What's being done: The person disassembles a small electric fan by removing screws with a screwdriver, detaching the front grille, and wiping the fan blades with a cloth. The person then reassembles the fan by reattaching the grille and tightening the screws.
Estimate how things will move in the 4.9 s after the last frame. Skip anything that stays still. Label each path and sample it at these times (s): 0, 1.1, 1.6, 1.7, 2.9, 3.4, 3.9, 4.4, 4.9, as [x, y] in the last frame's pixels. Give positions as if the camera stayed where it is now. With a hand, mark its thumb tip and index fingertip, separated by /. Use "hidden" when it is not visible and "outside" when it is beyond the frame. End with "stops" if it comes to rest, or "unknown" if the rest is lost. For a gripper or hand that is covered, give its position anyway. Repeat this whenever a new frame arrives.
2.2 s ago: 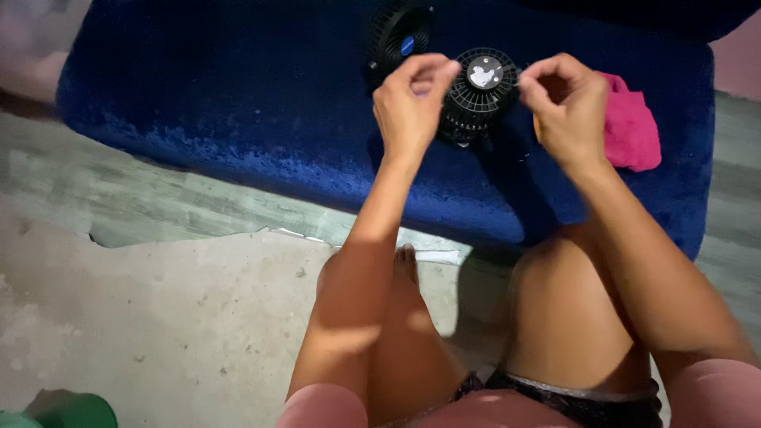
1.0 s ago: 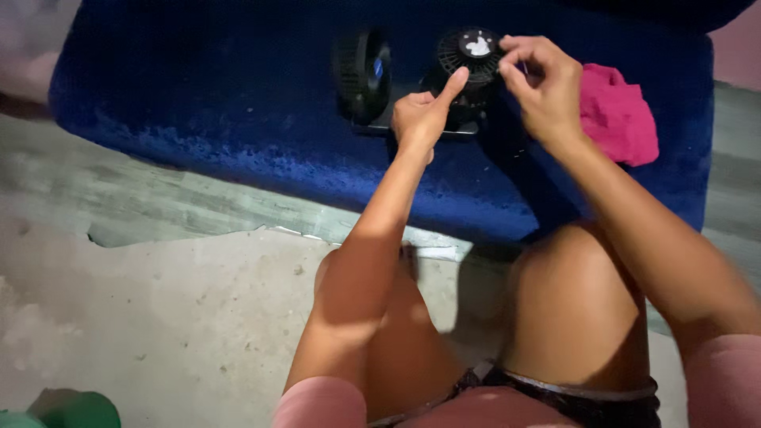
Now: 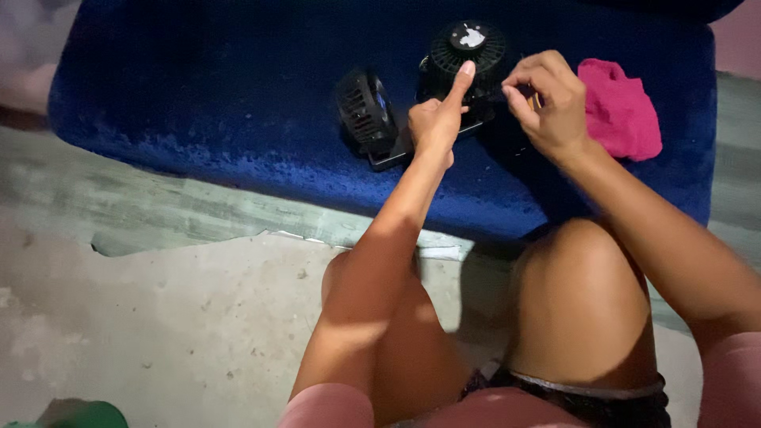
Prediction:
small metal screw: hidden hidden hidden hidden [515, 151] [509, 125] [503, 94] [492, 96] [489, 93]
right hand: [510, 86]/[516, 86] [492, 97]/[493, 89] [487, 98]/[494, 106] [487, 99]/[494, 106] [520, 148]/[527, 141] [527, 129]/[523, 126] [509, 91]/[511, 89] [503, 91]/[503, 91] [500, 89]/[500, 87]

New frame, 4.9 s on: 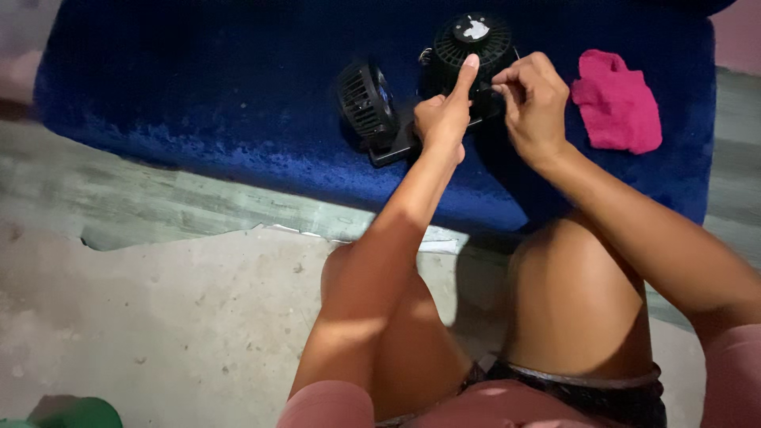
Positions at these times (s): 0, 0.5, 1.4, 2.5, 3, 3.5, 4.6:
orange-handled screwdriver: [518, 57] [518, 57] [518, 57] [518, 57] [518, 57] [518, 57] [555, 52]
left hand: [475, 62]/[469, 109] [468, 65]/[466, 107] [479, 71]/[465, 113] [475, 70]/[468, 110] [478, 70]/[469, 110] [470, 72]/[464, 112] [476, 77]/[466, 113]
right hand: [501, 83]/[502, 80] [491, 90]/[499, 92] [502, 93]/[507, 88] [500, 91]/[504, 86] [500, 94]/[502, 87] [493, 98]/[496, 97] [549, 74]/[553, 63]

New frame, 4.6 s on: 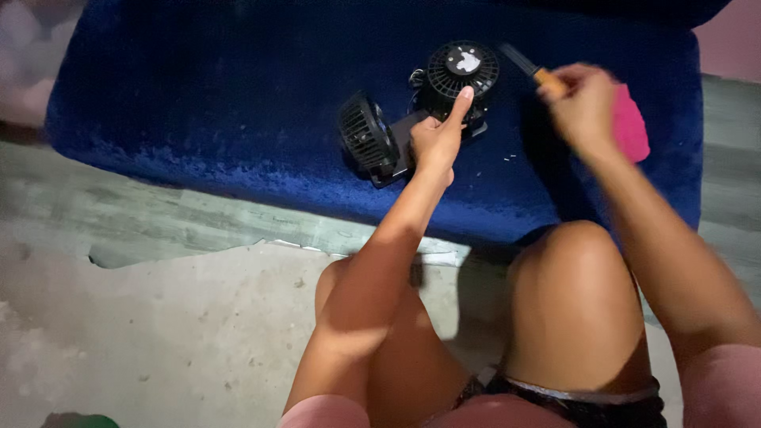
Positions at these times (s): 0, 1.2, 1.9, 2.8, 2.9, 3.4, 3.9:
orange-handled screwdriver: [539, 74] [539, 100] stops
right hand: [541, 88]/[545, 78] [561, 105]/[559, 95] stops

